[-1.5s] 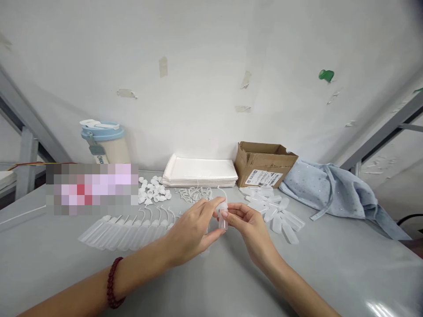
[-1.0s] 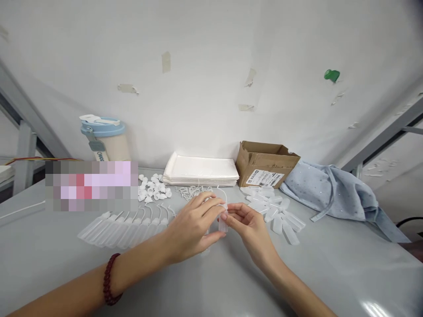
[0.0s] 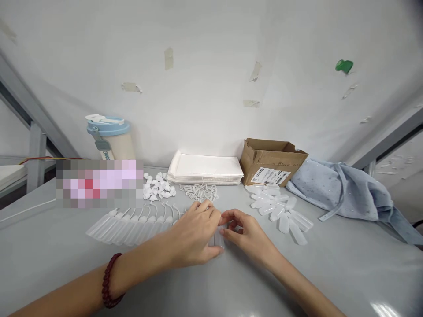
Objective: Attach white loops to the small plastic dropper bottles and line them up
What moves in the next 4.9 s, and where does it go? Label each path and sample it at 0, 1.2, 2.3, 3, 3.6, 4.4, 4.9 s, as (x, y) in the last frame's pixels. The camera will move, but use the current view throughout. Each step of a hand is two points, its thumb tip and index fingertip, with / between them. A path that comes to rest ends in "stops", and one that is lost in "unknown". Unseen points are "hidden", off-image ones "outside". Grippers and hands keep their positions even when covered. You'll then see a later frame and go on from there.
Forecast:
small translucent dropper bottle: hidden hidden hidden (265, 211) (253, 210) (242, 211) (242, 211)
thin white plastic loop: hidden hidden hidden hidden (209, 184) (200, 181) (216, 192)
left hand: (221, 248)/(217, 232) (201, 190)/(199, 197) (206, 199)/(206, 199) (221, 203)/(216, 202) (212, 182)/(205, 196) (200, 180)/(204, 184) (214, 185)/(220, 188)
right hand: (223, 230)/(220, 222) (240, 210)/(238, 207) (259, 214)/(250, 206) (273, 214)/(260, 210) (253, 212)/(245, 206) (240, 212)/(234, 206) (236, 214)/(233, 206)

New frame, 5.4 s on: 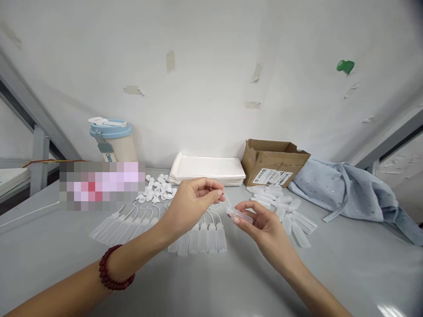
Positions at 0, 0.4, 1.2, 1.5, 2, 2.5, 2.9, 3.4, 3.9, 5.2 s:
small translucent dropper bottle: (241, 216) (239, 213) (239, 220) (237, 229) (241, 223) (244, 223) (246, 224) (241, 225) (236, 229) (231, 239)
thin white plastic loop: (226, 198) (227, 198) (227, 207) (227, 209) (231, 204) (237, 200) (244, 195) (234, 198) (226, 201) hidden
left hand: (223, 191)/(224, 192) (223, 191)/(224, 192) (239, 212)/(237, 207) (233, 216)/(237, 210) (241, 231)/(245, 215) (241, 235)/(250, 212) (240, 235)/(249, 213) (239, 237)/(244, 213) (235, 237)/(238, 225) (233, 250)/(234, 239)
right hand: (234, 216)/(236, 212) (241, 214)/(247, 217) (239, 218)/(242, 215) (234, 221)/(232, 211) (240, 210)/(237, 208) (246, 206)/(241, 212) (250, 207)/(247, 205) (236, 212)/(235, 213) (232, 214)/(232, 219) (232, 235)/(227, 231)

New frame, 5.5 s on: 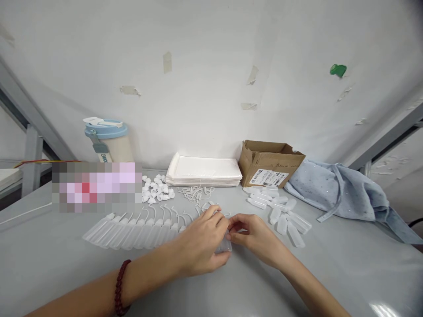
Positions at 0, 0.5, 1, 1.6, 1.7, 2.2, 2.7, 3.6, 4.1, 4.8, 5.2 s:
small translucent dropper bottle: hidden hidden hidden (255, 203) (255, 203) (228, 217) (228, 214) (233, 215) (236, 218) (240, 223) (238, 237)
thin white plastic loop: hidden hidden (205, 199) (210, 184) (210, 184) (215, 199) (218, 204) (229, 192) (234, 192) (236, 197) (234, 215)
left hand: (228, 251)/(229, 239) (202, 199)/(209, 199) (202, 210)/(204, 218) (202, 189)/(207, 195) (205, 190)/(209, 198) (222, 206)/(225, 212) (224, 212)/(226, 211) (226, 226)/(233, 209) (236, 229)/(241, 207) (241, 236)/(246, 215) (240, 251)/(239, 229)
right hand: (229, 235)/(223, 231) (243, 210)/(241, 209) (256, 207)/(247, 202) (262, 208)/(251, 200) (258, 207)/(250, 199) (230, 220)/(227, 210) (232, 219)/(223, 206) (233, 213)/(232, 208) (237, 210)/(235, 208) (240, 215)/(238, 214) (238, 228)/(234, 232)

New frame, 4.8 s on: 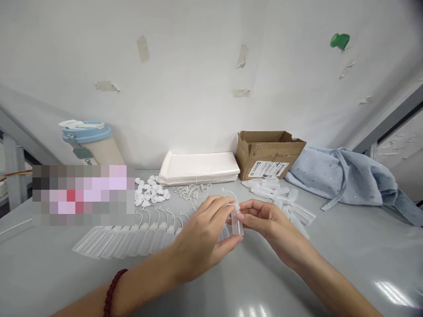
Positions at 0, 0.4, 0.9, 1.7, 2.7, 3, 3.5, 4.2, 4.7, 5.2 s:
small translucent dropper bottle: (237, 223) (237, 237) (235, 235) (231, 230) (233, 235) stops
small translucent dropper bottle: hidden hidden hidden hidden (272, 199) (266, 196) (259, 200) (234, 214) (236, 214) (235, 218)
thin white plastic loop: (232, 195) (232, 213) hidden hidden (223, 214) (223, 214) (223, 214) hidden hidden hidden
thin white plastic loop: hidden hidden hidden hidden hidden (203, 183) (205, 184) (210, 199) (215, 204) (217, 205)
left hand: (239, 237)/(243, 214) (240, 252)/(238, 228) (237, 247)/(235, 229) (243, 236)/(231, 218) (200, 203)/(210, 208) (196, 185)/(207, 180) (205, 183)/(205, 182) (220, 203)/(223, 203) (225, 206)/(228, 208) (229, 210)/(234, 213)
right hand: (237, 214)/(235, 213) (236, 228)/(233, 232) (236, 226)/(228, 226) (237, 228)/(233, 229) (268, 197)/(263, 195) (265, 198)/(260, 192) (257, 202)/(253, 194) (240, 221)/(234, 210) (242, 218)/(238, 213) (237, 221)/(233, 215)

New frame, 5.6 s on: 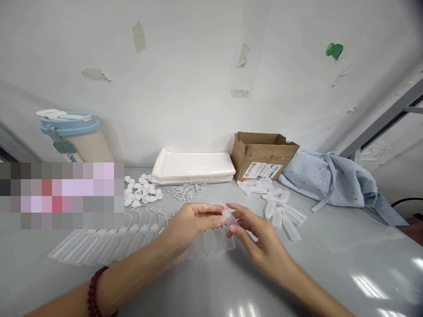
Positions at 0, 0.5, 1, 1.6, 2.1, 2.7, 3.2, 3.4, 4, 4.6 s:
small translucent dropper bottle: (229, 239) (229, 239) (229, 239) (229, 239) (246, 236) (245, 236) (238, 235) (237, 236) (236, 236) (241, 236)
small translucent dropper bottle: (230, 218) (244, 209) (242, 216) (237, 233) (229, 237) stops
thin white plastic loop: hidden hidden hidden hidden (242, 216) (239, 214) (230, 212) stops
thin white plastic loop: (217, 204) (241, 190) (236, 194) (231, 201) hidden hidden hidden hidden hidden (220, 214)
left hand: (226, 216)/(231, 221) (228, 238)/(238, 227) (232, 237)/(239, 221) (235, 245)/(240, 221) (231, 248)/(235, 226) (229, 251)/(233, 235) (229, 253)/(232, 236) (229, 252)/(231, 236) (230, 252)/(233, 233) (190, 200)/(201, 201)
right hand: (233, 225)/(224, 207) (243, 205)/(243, 199) (239, 216)/(238, 209) (235, 228)/(235, 225) (244, 214)/(244, 221) (245, 254)/(242, 219) (239, 256)/(234, 220) (240, 255)/(232, 221) (240, 257)/(231, 223) (242, 221)/(240, 215)

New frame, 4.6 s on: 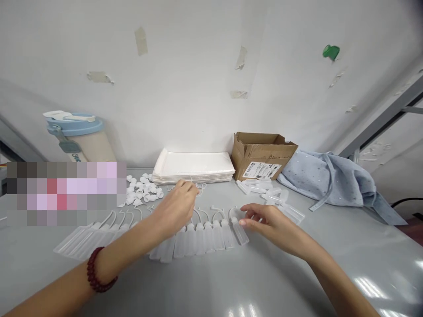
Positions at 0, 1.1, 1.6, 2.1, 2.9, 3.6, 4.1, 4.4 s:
small translucent dropper bottle: hidden (246, 192) (239, 199) (232, 211) (231, 218) (240, 216) (236, 222) (247, 216)
thin white plastic loop: hidden (192, 186) (201, 185) (213, 192) (219, 197) (235, 190) (232, 192) (243, 194)
left hand: (190, 198)/(201, 199) (177, 195)/(185, 201) (206, 194)/(206, 200) (224, 206)/(225, 203) (227, 216)/(231, 212) (230, 229)/(241, 214) (234, 236)/(245, 212) (225, 222)/(231, 199)
right hand: (240, 218)/(239, 212) (246, 199)/(240, 196) (244, 205)/(245, 207) (232, 217)/(241, 217) (232, 228)/(227, 204) (238, 216)/(235, 213) (233, 221)/(230, 214) (242, 211)/(242, 212)

